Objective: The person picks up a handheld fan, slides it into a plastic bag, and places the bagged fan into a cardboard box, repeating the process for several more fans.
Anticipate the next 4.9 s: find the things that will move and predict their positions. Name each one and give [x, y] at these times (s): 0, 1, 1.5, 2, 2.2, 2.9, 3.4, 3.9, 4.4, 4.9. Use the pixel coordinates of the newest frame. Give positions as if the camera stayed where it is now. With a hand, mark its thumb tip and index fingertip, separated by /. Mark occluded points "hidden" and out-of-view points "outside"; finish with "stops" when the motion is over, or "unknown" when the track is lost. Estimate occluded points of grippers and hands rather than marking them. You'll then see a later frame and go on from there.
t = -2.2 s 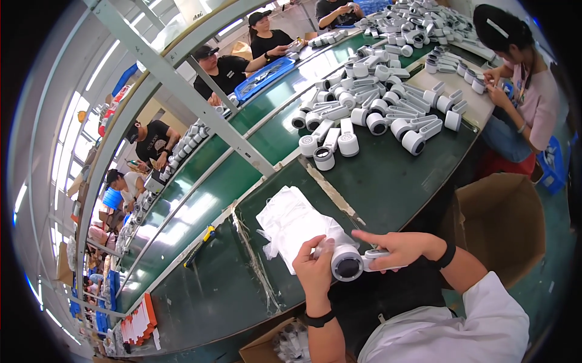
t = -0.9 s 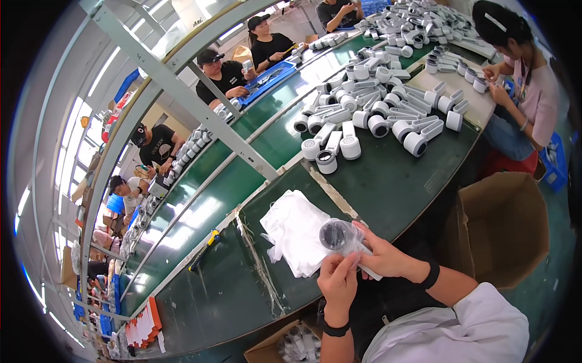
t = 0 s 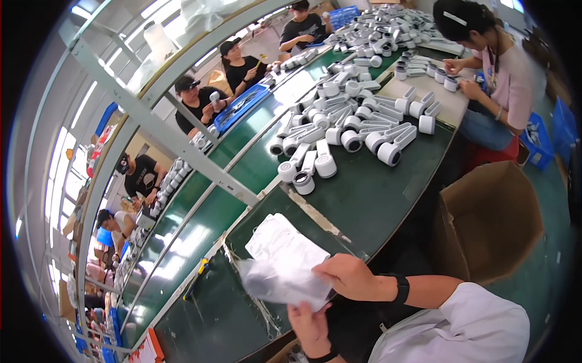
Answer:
white handheld fan: [280, 284] [216, 315] stops
translucent plastic bag: [284, 282] [216, 315] stops
white handheld fan: [395, 149] [375, 163] [346, 226] [326, 235] [328, 230] [348, 253] [343, 283] [336, 270] [335, 258] [327, 249]
translucent plastic bag: hidden hidden [281, 256] [301, 261] [308, 268] [315, 268] [321, 264] [319, 265] [317, 255] [322, 251]
left hand: [302, 301]/[297, 288] [301, 274]/[292, 269] [294, 265]/[291, 265] [307, 267]/[309, 266] [295, 271]/[297, 269] [312, 268]/[309, 264] [317, 267]/[318, 265] [315, 271]/[314, 268] [329, 274]/[329, 270] [333, 277]/[331, 275]
right hand: [322, 278]/[316, 271] [396, 169]/[389, 158] [358, 242]/[356, 229] [327, 266]/[334, 241] [331, 259]/[336, 239] [363, 273]/[356, 242] [363, 281]/[342, 252] [354, 271]/[341, 252] [346, 262]/[338, 248] [341, 265]/[333, 244]

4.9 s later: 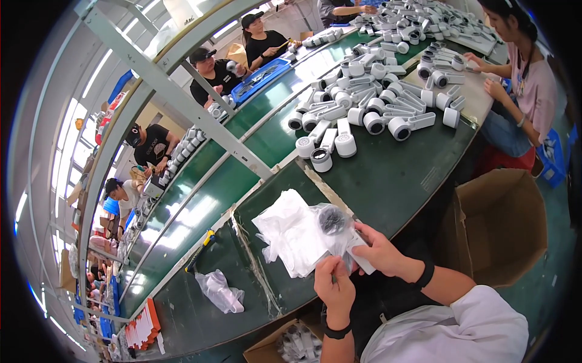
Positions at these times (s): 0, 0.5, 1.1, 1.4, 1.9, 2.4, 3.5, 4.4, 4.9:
white handheld fan: [341, 231] [333, 234] [270, 271] [205, 320] [220, 296] [216, 299] stops
translucent plastic bag: [336, 233] [334, 238] [280, 273] [207, 320] [219, 296] [216, 300] stops
white handheld fan: [345, 140] [345, 140] [345, 140] [345, 140] [345, 140] [345, 140] [354, 172] [350, 231] [339, 222]
translucent plastic bag: hidden hidden hidden hidden hidden hidden hidden [295, 233] [311, 246]
left hand: [343, 261]/[342, 259] [341, 261]/[332, 249] [294, 293]/[291, 284] [226, 331]/[221, 331] [222, 312]/[213, 315] [279, 282]/[278, 281] [315, 253]/[307, 246] [304, 247]/[303, 245] [320, 252]/[321, 249]
right hand: [352, 249]/[346, 227] [341, 248]/[342, 233] [348, 263]/[345, 261] [351, 253]/[350, 250] [351, 251]/[351, 248] [364, 146]/[359, 131] [362, 193]/[359, 177] [349, 256]/[350, 240] [332, 252]/[334, 235]

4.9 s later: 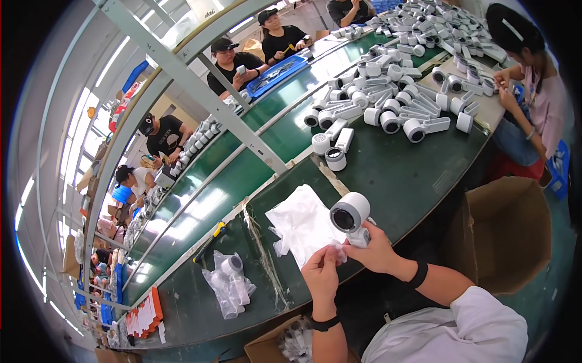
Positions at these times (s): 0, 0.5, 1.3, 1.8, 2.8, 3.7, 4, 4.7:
white handheld fan: [353, 219] [357, 215] [373, 249] [351, 266] [348, 233] [203, 315] [217, 299] [220, 296]
translucent plastic bag: [323, 241] [331, 251] [338, 248] [337, 255] [353, 242] [206, 317] [217, 299] [220, 296]
left hand: [332, 247]/[333, 244] [314, 248]/[317, 247] [331, 241]/[331, 238] [327, 250]/[330, 246] [338, 264]/[330, 254] [222, 326]/[214, 325] [229, 311]/[218, 312] [282, 279]/[282, 278]
right hand: [344, 248]/[346, 231] [351, 239]/[353, 222] [381, 268]/[372, 248] [366, 272]/[347, 245] [353, 245]/[353, 221] [351, 264]/[353, 262] [353, 259]/[354, 256] [357, 153]/[340, 141]

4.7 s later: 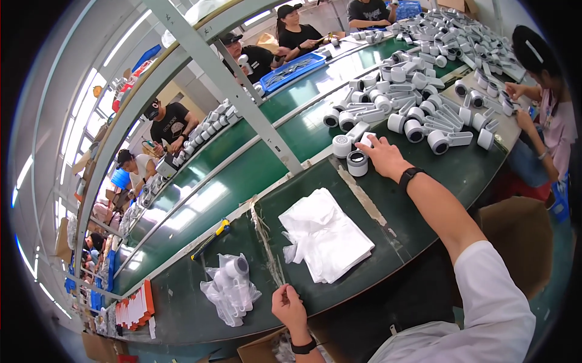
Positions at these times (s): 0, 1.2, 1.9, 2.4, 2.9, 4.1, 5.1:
white handheld fan: [360, 157] [382, 234] [364, 226] [371, 222] [372, 224] [374, 275] [365, 293]
translucent plastic bag: hidden [323, 234] [336, 247] [344, 253] [347, 255] [353, 261] [344, 264]
left hand: [288, 287]/[288, 285] [333, 248]/[329, 245] [347, 255]/[349, 254] [335, 258]/[334, 252] [330, 263]/[329, 255] [358, 249]/[362, 248] [338, 257]/[341, 249]
right hand: [376, 160]/[360, 145] [386, 256]/[381, 240] [360, 255]/[360, 237] [366, 250]/[367, 234] [372, 248]/[375, 228] [392, 280]/[367, 254] [382, 297]/[361, 252]

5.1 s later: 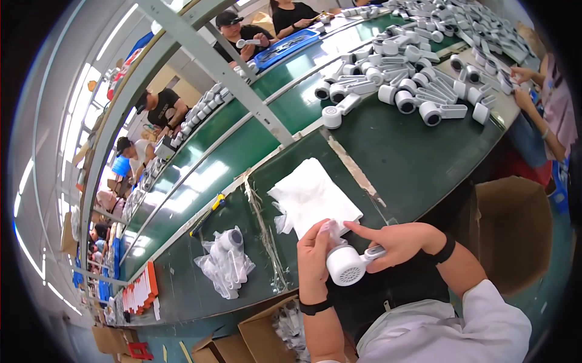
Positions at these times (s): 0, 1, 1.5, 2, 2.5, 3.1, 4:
white handheld fan: [353, 263] [345, 256] [348, 245] [340, 256] [345, 233] [344, 257] [345, 198]
left hand: [326, 226]/[330, 218] [322, 227]/[328, 221] [324, 227]/[329, 220] [315, 230]/[326, 222] [332, 228]/[325, 220] [303, 231]/[322, 221] [321, 227]/[324, 223]
right hand: [371, 268]/[349, 221] [362, 264]/[340, 236] [363, 258]/[350, 229] [360, 263]/[336, 238] [355, 251]/[352, 226] [366, 262]/[344, 225] [339, 228]/[349, 208]

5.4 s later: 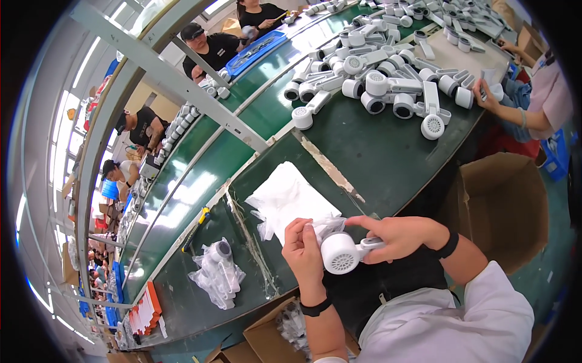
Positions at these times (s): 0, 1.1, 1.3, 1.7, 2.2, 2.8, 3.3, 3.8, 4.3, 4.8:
white handheld fan: [347, 251] [336, 218] [338, 206] [312, 219] [268, 249] [187, 311] [206, 288] stops
translucent plastic bag: [327, 228] [326, 214] [338, 212] [316, 224] [284, 251] [189, 312] [206, 288] stops
white handheld fan: [432, 118] [432, 118] [432, 118] [432, 118] [432, 118] [432, 118] [432, 118] [432, 121] [404, 138] [353, 210]
left hand: [308, 225]/[310, 221] [332, 240]/[332, 234] [355, 257]/[356, 252] [333, 247]/[325, 229] [298, 267]/[293, 247] [210, 317]/[207, 318] [211, 307]/[206, 309] [269, 256]/[263, 249] [312, 229]/[307, 226] [294, 222]/[291, 219]
right hand: [366, 259]/[351, 222] [342, 231]/[342, 210] [341, 217]/[343, 192] [325, 235]/[327, 215] [337, 235]/[336, 232] [337, 244]/[338, 241] [365, 220]/[364, 213] [437, 111]/[423, 106] [426, 150]/[416, 124] [359, 230]/[352, 218]

